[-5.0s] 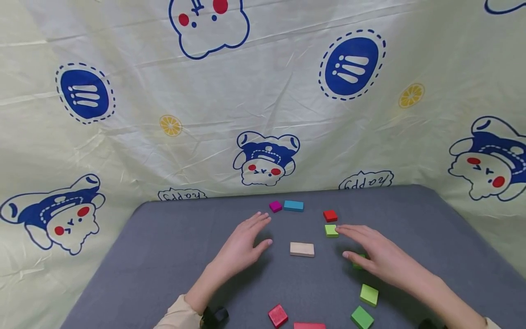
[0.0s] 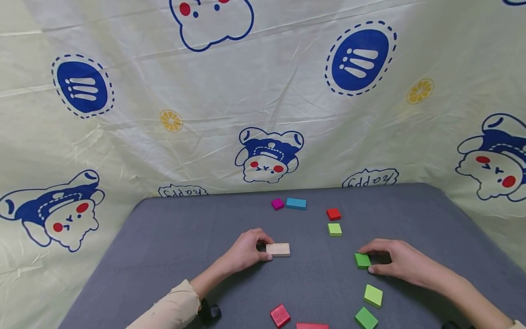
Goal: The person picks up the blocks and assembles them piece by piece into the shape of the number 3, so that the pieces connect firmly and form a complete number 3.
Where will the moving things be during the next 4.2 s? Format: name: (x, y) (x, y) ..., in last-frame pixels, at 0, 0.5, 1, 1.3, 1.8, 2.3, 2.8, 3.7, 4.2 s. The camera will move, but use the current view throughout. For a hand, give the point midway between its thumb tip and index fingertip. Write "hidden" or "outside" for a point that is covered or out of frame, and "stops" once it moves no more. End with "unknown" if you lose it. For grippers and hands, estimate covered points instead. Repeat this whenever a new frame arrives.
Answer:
green square block: (362, 260) (349, 258) (334, 255) (324, 254) (310, 250) (301, 249) (295, 248) stops
lime green square block: (373, 295) (373, 295) (373, 295) (373, 295) (373, 295) (364, 289) stops
right hand: (368, 259) (356, 257) (341, 255) (332, 253) (319, 250) (310, 247) (305, 249) (306, 247) (319, 247)

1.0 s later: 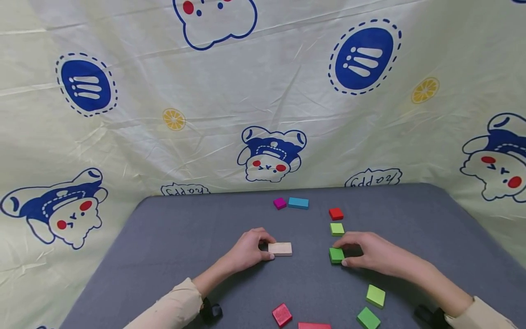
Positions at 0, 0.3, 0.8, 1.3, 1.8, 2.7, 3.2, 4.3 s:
green square block: (336, 255) (326, 254) (312, 250) (303, 248) (297, 247) stops
lime green square block: (376, 296) (376, 296) (376, 296) (366, 290) (362, 288) stops
right hand: (344, 255) (334, 253) (321, 249) (312, 247) (307, 248) (308, 247) (322, 247) (348, 245)

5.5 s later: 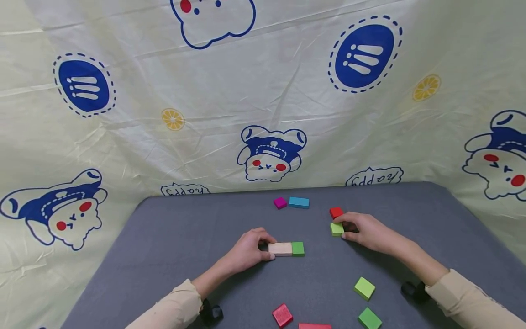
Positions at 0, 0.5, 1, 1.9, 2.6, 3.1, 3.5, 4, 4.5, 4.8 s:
lime green square block: (337, 229) (328, 230) (316, 232) (304, 235) (300, 236) stops
right hand: (345, 228) (337, 229) (325, 231) (313, 234) (309, 234) (308, 233) (307, 234) (306, 235) (314, 233) (325, 240)

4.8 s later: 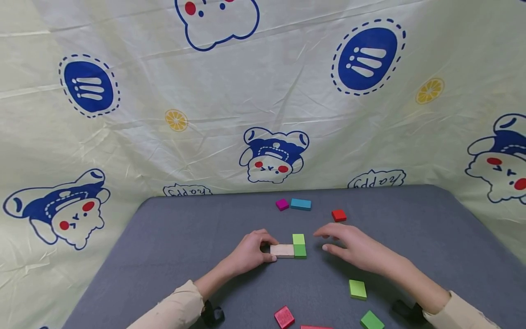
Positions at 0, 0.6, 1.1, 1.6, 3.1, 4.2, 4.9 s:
lime green square block: (358, 290) (358, 290) (358, 290) (356, 289) (313, 275) (303, 267) (303, 265)
right hand: (327, 242) (347, 263) (359, 281) (363, 288) (320, 274) (312, 267) (313, 265)

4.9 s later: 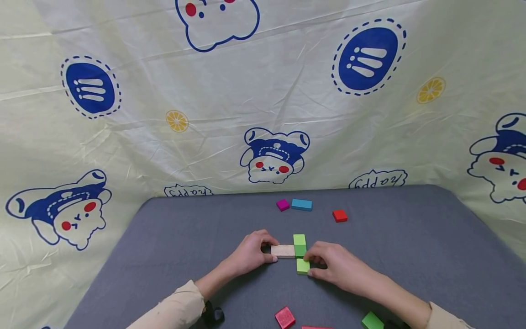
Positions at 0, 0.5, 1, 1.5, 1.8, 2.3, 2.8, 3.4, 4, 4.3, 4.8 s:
green square block: (372, 322) (372, 322) (372, 322) (372, 322) (372, 322) (372, 322) (372, 322) (372, 322) (371, 320) (370, 317) (366, 312)
right hand: (314, 266) (313, 264) (313, 264) (315, 261) (321, 258) (337, 270) (358, 295) (374, 311) (376, 316) (375, 315) (372, 311)

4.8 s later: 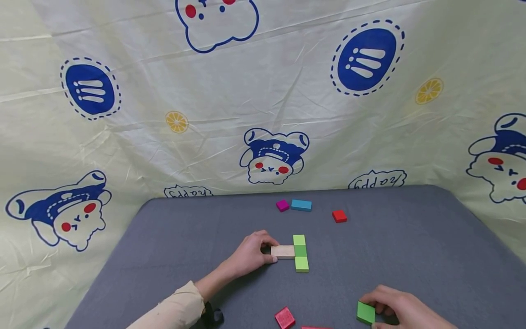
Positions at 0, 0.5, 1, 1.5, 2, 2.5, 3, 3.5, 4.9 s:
green square block: (366, 313) (344, 296) (323, 287) (309, 282) (306, 282) (303, 280) stops
right hand: (372, 312) (352, 299) (331, 288) (318, 283) (314, 283) (313, 281) (311, 279) (312, 279) (309, 256)

